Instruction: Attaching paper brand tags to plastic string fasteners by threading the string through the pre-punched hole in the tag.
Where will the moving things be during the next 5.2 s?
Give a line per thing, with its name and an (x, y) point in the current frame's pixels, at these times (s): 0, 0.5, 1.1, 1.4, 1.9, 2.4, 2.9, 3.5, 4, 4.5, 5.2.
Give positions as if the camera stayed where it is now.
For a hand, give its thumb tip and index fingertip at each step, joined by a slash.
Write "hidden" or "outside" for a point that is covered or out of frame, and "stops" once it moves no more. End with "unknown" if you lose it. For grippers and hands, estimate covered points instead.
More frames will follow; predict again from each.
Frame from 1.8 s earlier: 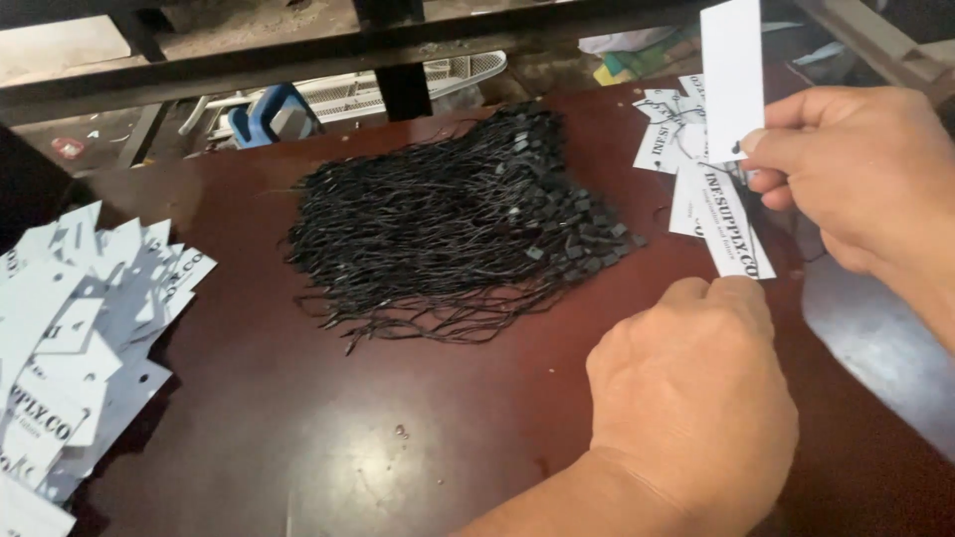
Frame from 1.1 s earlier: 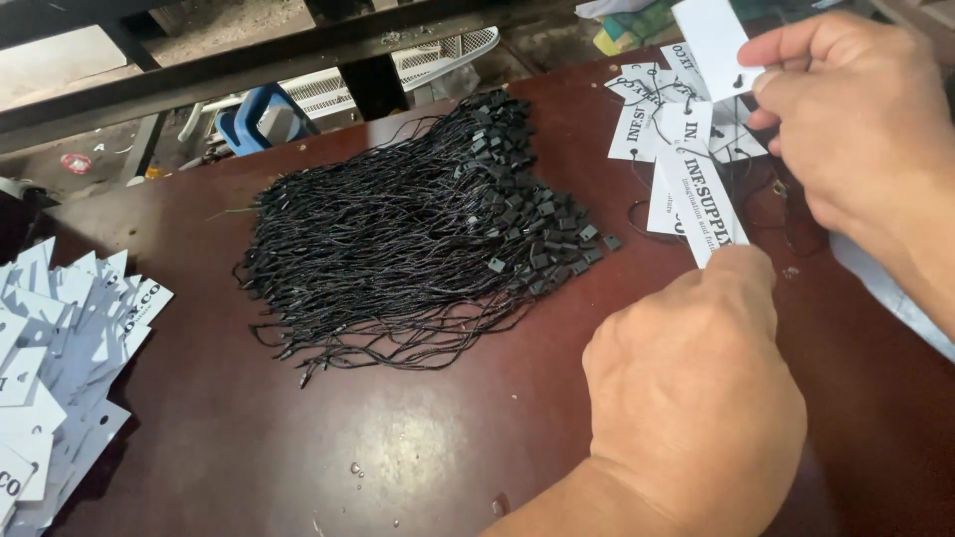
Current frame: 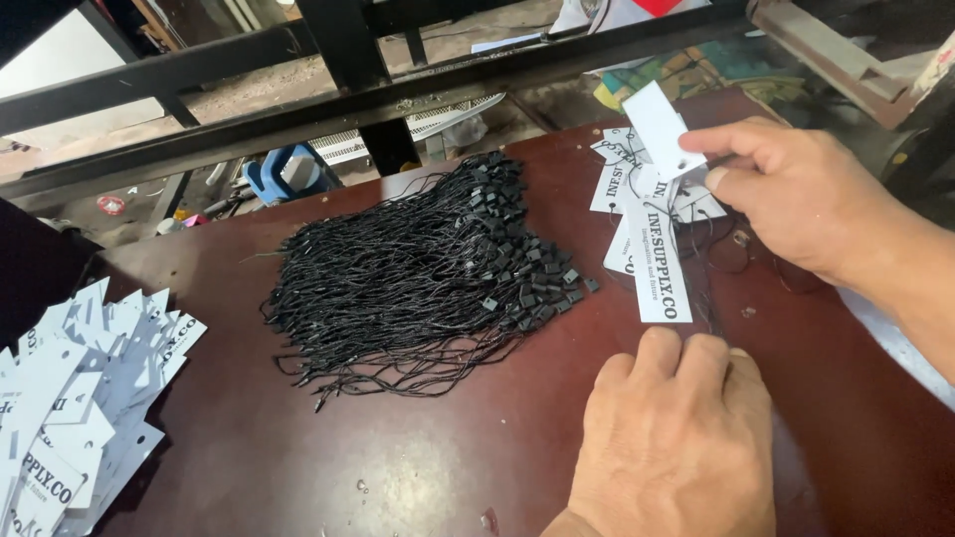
white paper brand tag: (662, 131) (729, 136) (719, 147) (710, 144) stops
black string fastener: (697, 265) (733, 268) (727, 278) (729, 284) hidden hidden hidden hidden hidden hidden hidden
black string fastener: hidden hidden hidden hidden hidden hidden hidden (539, 323) (555, 314) (555, 315) (521, 279)
left hand: (746, 416)/(726, 378) (757, 432)/(749, 412) (828, 472)/(795, 367) (843, 510)/(847, 365) (273, 417)/(265, 376) (248, 434)/(246, 411) (458, 408)/(422, 405) (410, 397)/(399, 337) (424, 403)/(422, 356) (520, 339)/(530, 347) (358, 295)/(374, 308)
right hand: (716, 176)/(683, 148) (779, 166)/(755, 143) (767, 188)/(749, 163) (804, 183)/(770, 158) (578, 266)/(552, 247) (558, 276)/(547, 260) (601, 301)/(573, 292) (590, 311)/(587, 291) (592, 294)/(610, 308) (572, 316)/(582, 307) (658, 259)/(658, 236)

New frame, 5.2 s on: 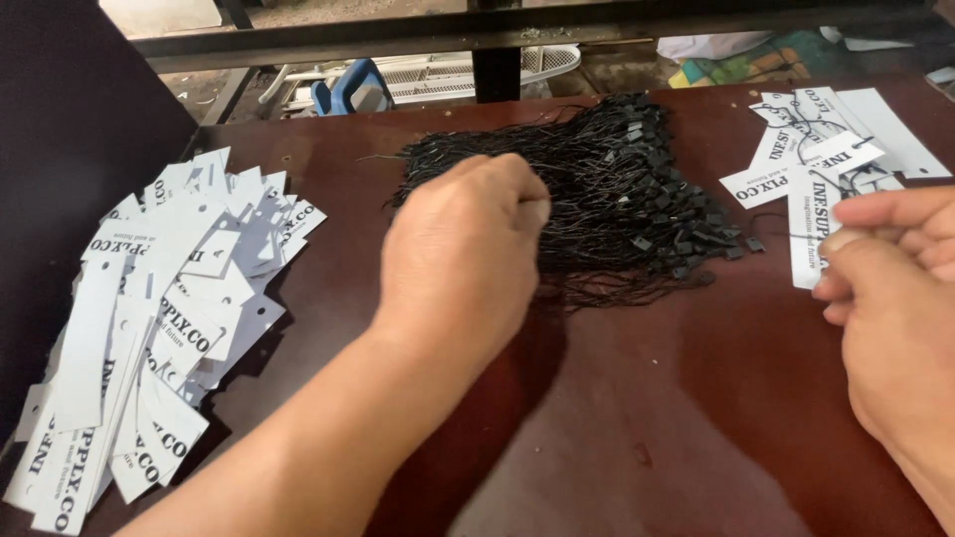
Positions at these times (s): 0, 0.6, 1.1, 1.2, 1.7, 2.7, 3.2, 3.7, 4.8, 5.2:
white paper brand tag: (88, 340) (88, 340) (88, 340) (88, 340) hidden hidden (172, 173) (131, 218) (303, 364) (341, 375)
black string fastener: (686, 228) (550, 294) (287, 327) (286, 327) (329, 281) (322, 287) (319, 285) (324, 278) (331, 278) (319, 294)
left hand: (520, 211)/(532, 228) (404, 294)/(417, 300) (228, 321)/(243, 251) (209, 318)/(228, 240) (142, 311)/(96, 290) (143, 250)/(123, 287) (146, 197)/(129, 244) (47, 223)/(72, 242) (274, 371)/(310, 289) (274, 311)/(286, 323)
right hand: (840, 234)/(844, 209) (699, 282)/(675, 247) (247, 352)/(232, 343) (250, 358)/(243, 357) (308, 285)/(313, 306) (306, 295)/(316, 311) (306, 295)/(317, 315) (311, 287)/(317, 304) (313, 281)/(323, 301) (290, 303)/(303, 340)

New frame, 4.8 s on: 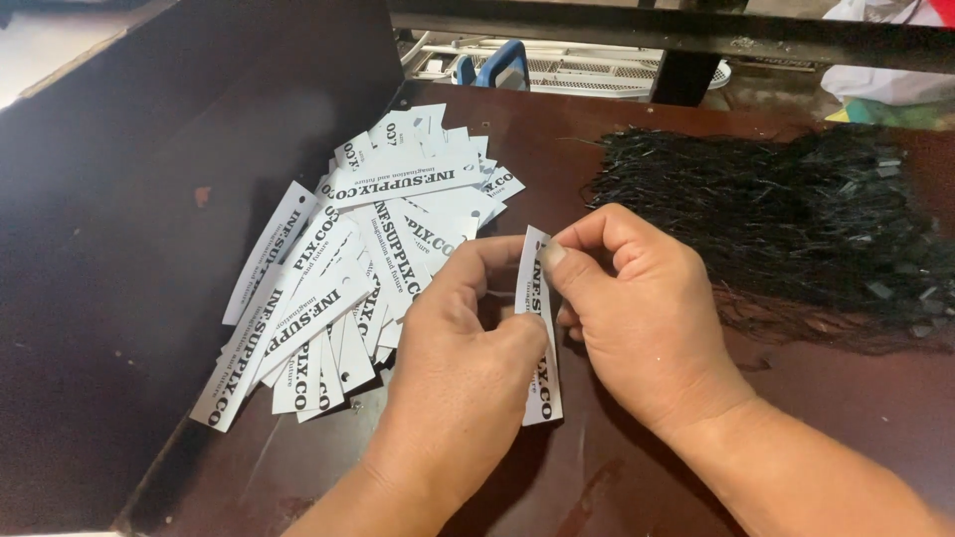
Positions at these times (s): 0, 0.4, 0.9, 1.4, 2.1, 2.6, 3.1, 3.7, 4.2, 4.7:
white paper brand tag: (540, 325) (566, 344) (571, 351) (700, 362) (761, 399) (813, 441) (913, 406) outside outside outside
black string fastener: (548, 251) (540, 263) hidden hidden (713, 314) (779, 313) (872, 289) outside outside outside
left hand: (525, 325)/(554, 256) (519, 269)/(530, 283) (510, 266)/(509, 289) (626, 286)/(623, 284) (707, 313)/(700, 304) (759, 320)/(766, 345) (844, 296)/(849, 324) outside outside/(947, 332) outside
right hand: (546, 249)/(552, 270) (530, 265)/(534, 302) (546, 309)/(525, 308) (673, 317)/(634, 323) (725, 327)/(683, 350) (774, 321)/(769, 358) (859, 297)/(859, 345) outside/(941, 370) outside/(904, 344) outside/(951, 350)

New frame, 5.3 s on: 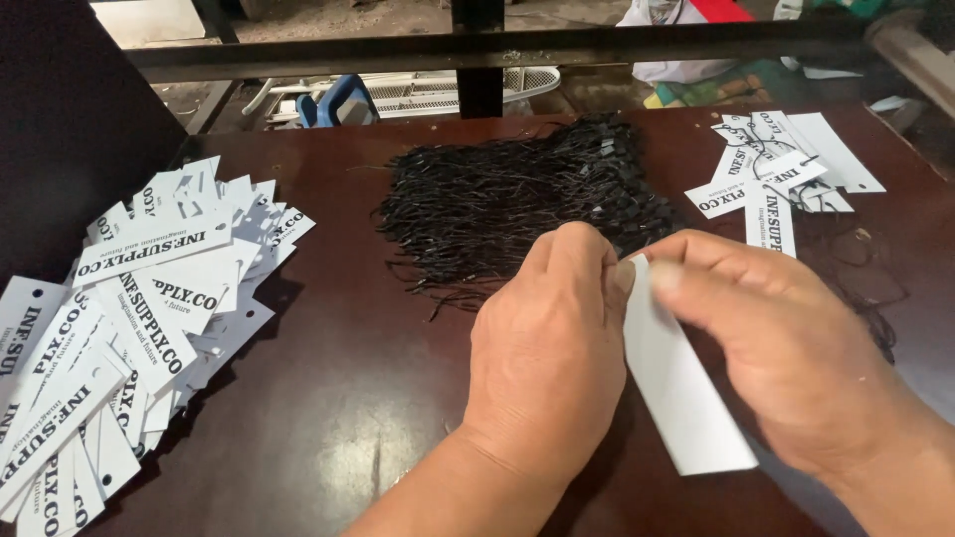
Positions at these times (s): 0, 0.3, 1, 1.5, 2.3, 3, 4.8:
white paper brand tag: (679, 370) (701, 352) (857, 249) (867, 207) (919, 107) (855, 161) (811, 141)
black string fastener: (642, 281) (641, 288) (804, 290) (861, 288) (907, 245) (896, 267) hidden
left hand: (617, 269)/(595, 282) (621, 271)/(606, 293) (734, 374)/(697, 370) (854, 388)/(814, 379) (888, 381)/(903, 362) (901, 388)/(898, 372) (551, 295)/(554, 306)
right hand: (653, 271)/(627, 288) (676, 288)/(660, 303) (862, 226)/(811, 237) (909, 207)/(876, 205) (893, 151)/(918, 140) (883, 192)/(882, 192) (858, 155)/(842, 129)

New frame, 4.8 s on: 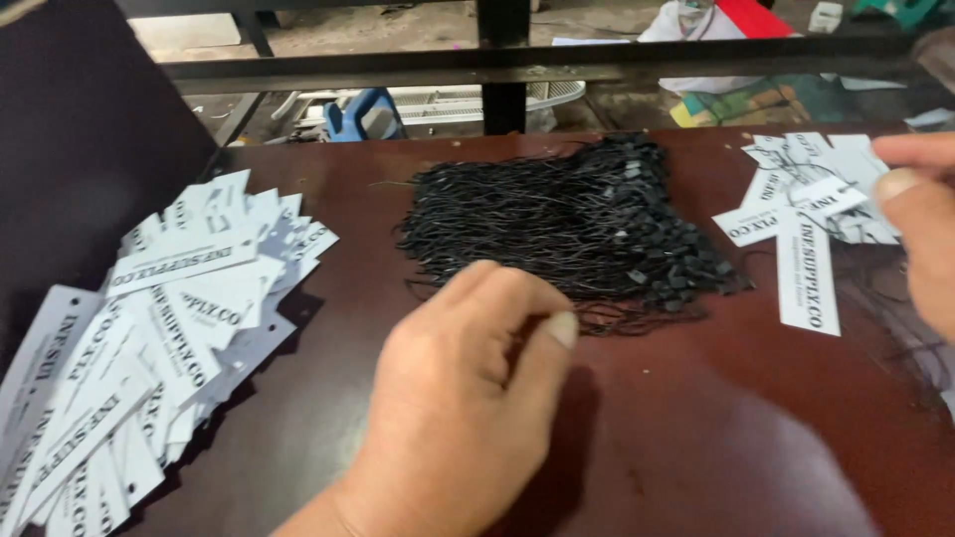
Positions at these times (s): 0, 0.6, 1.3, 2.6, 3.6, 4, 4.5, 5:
black string fastener: hidden hidden (637, 319) (637, 319) (647, 322) (643, 323) (699, 289) (703, 268)
left hand: (559, 320)/(562, 331) (380, 339)/(388, 335) (379, 343)/(384, 336) (378, 344)/(386, 349) (410, 346)/(411, 350) (585, 375)/(582, 325) (667, 311)/(671, 306) (565, 284)/(576, 289)
right hand: (894, 178)/(876, 149) (607, 308)/(601, 298) (721, 308)/(705, 300) (715, 298)/(711, 277) (713, 319)/(731, 336) (698, 317)/(697, 292) (728, 287)/(730, 274) (856, 270)/(864, 240)

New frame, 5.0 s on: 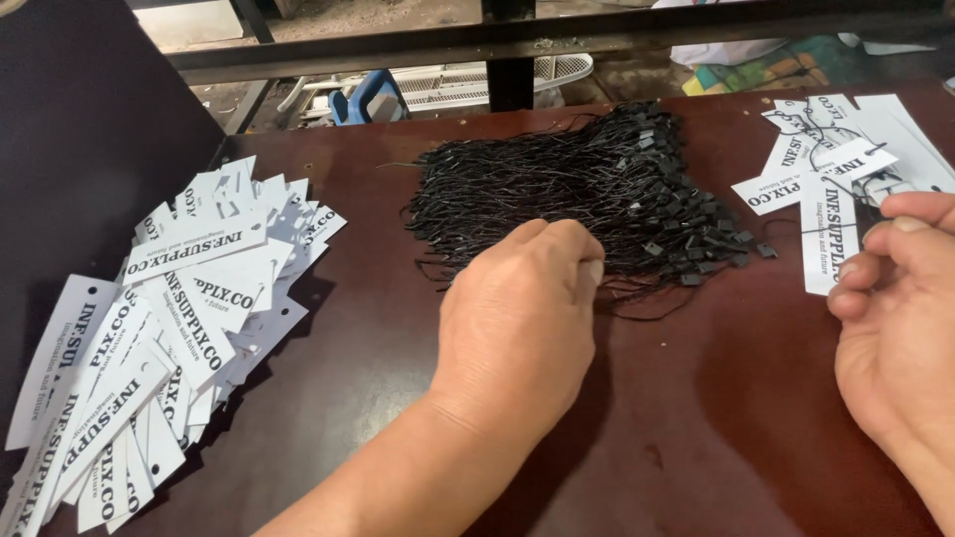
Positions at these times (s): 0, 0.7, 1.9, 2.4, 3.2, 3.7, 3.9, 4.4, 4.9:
white paper brand tag: (194, 249) (194, 249) (194, 249) (229, 253) (347, 353) (341, 392) (342, 391) (358, 409) (363, 408)
black string fastener: (724, 245) (542, 316) (309, 331) (349, 291) (381, 279) (377, 291) (372, 293) (364, 303) (367, 303)
left hand: (580, 266)/(591, 271) (390, 302)/(405, 321) (256, 283)/(281, 262) (254, 268)/(223, 256) (332, 335)/(370, 295) (340, 344)/(383, 337) (342, 347)/(377, 333) (325, 302)/(361, 310) (326, 301)/(337, 313)
right hand: (888, 242)/(897, 209) (680, 307)/(656, 306) (302, 341)/(308, 362) (336, 294)/(343, 311) (376, 281)/(380, 299) (373, 296)/(373, 317) (370, 299)/(370, 320) (364, 308)/(369, 335) (355, 303)/(369, 334)

